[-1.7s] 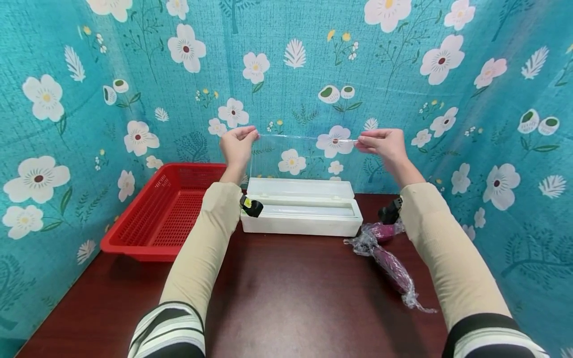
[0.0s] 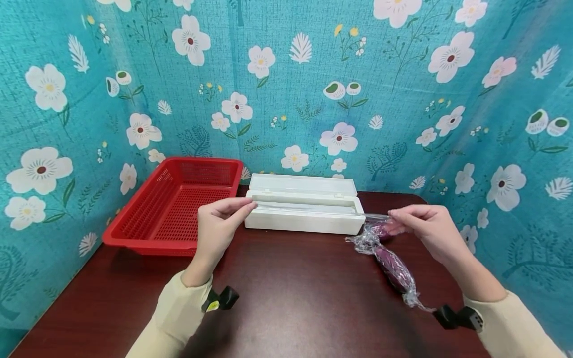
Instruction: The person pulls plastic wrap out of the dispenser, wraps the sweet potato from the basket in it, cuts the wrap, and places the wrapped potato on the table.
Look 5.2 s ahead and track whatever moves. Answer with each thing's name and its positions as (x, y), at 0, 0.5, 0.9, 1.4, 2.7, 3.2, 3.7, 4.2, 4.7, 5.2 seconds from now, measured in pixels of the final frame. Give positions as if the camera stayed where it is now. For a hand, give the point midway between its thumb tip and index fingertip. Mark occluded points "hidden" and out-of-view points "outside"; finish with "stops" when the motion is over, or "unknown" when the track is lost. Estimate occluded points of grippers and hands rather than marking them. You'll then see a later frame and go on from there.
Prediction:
clear plastic wrap sheet: (312, 210) (309, 239) (308, 256) (308, 267) stops
left hand: (257, 202) (255, 251) (257, 286) (261, 302) (261, 305) (259, 305) (246, 279) (232, 236) (217, 210) (212, 195)
right hand: (396, 215) (390, 269) (381, 301) (370, 310) (360, 313) stops

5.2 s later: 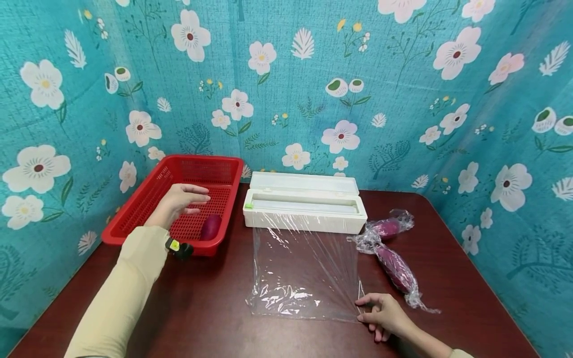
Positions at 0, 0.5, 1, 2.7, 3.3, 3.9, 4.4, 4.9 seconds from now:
purple sweet potato: (210, 228) (210, 228) (210, 228) (212, 227) (210, 214) (211, 194) (245, 194) (297, 226)
left hand: (212, 194) (210, 181) (210, 196) (213, 220) (212, 200) (214, 180) (252, 180) (307, 217)

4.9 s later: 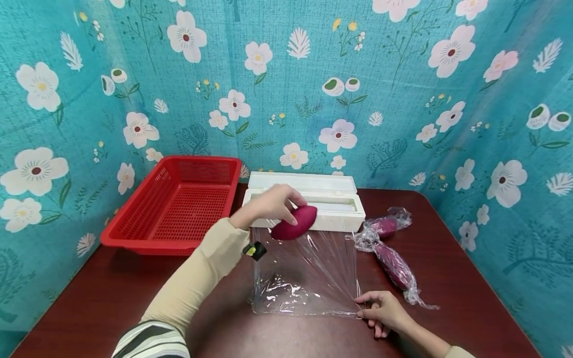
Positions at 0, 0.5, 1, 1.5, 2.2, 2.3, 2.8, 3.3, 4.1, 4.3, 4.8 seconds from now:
clear plastic wrap sheet: (304, 266) (307, 276) (312, 276) (312, 274) (306, 259) (305, 259) (305, 259) (305, 261) (305, 255) stops
purple sweet potato: (295, 224) (302, 261) (302, 269) (302, 272) (302, 274) (302, 274) (302, 274) (302, 274) (301, 271) stops
left hand: (305, 215) (317, 256) (317, 265) (319, 267) (266, 278) (263, 287) (259, 309) (256, 306) (264, 286) (266, 273) (268, 261)
right hand: (361, 311) (361, 311) (361, 311) (360, 310) (362, 313) (362, 313) (362, 312) (364, 302) (364, 286) (365, 283) (360, 272)

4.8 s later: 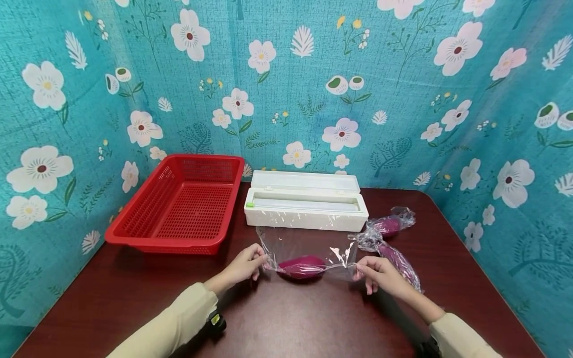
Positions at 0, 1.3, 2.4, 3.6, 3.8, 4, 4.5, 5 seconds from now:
clear plastic wrap sheet: (308, 251) (305, 249) (305, 248) (305, 246) (306, 245) (305, 244) (306, 245) (306, 239)
purple sweet potato: (303, 266) (299, 265) (300, 259) (302, 257) (302, 257) (302, 257) (303, 258) (303, 250)
left hand: (270, 260) (280, 270) (271, 253) (278, 250) (279, 248) (281, 245) (288, 259) (290, 254)
right hand: (363, 272) (353, 274) (352, 259) (342, 258) (339, 257) (336, 261) (335, 263) (330, 261)

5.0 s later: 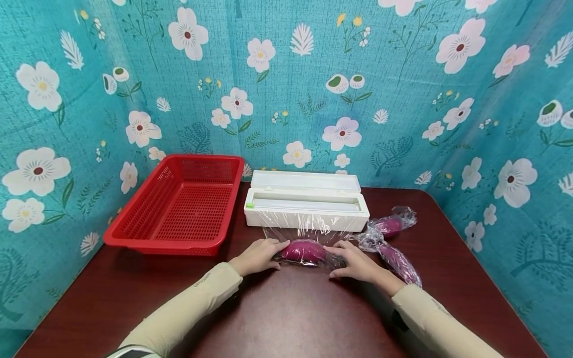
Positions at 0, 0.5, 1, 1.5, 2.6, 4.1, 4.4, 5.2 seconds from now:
clear plastic wrap sheet: (307, 240) (306, 237) (306, 234) (307, 230) (306, 222) (305, 231) (305, 233) (298, 233)
purple sweet potato: (304, 252) (305, 249) (306, 243) (306, 237) (305, 225) (303, 237) (303, 240) (298, 243)
left hand: (290, 255) (290, 247) (293, 236) (298, 240) (296, 225) (290, 235) (285, 228) (258, 214)
right hand: (331, 262) (332, 251) (331, 243) (325, 239) (325, 231) (321, 240) (323, 240) (321, 234)

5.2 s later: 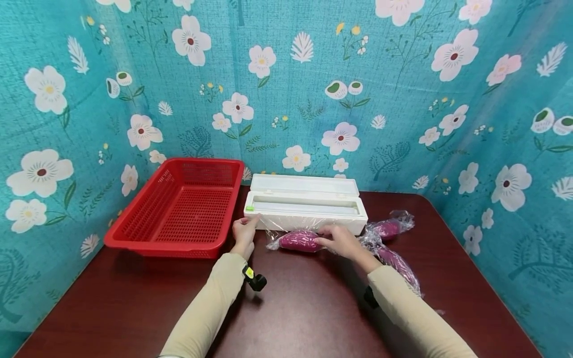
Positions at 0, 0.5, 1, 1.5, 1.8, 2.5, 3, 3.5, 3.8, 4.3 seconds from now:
right hand: (320, 237) (322, 237) (322, 237) (310, 228) (295, 219) (268, 207) (255, 210) stops

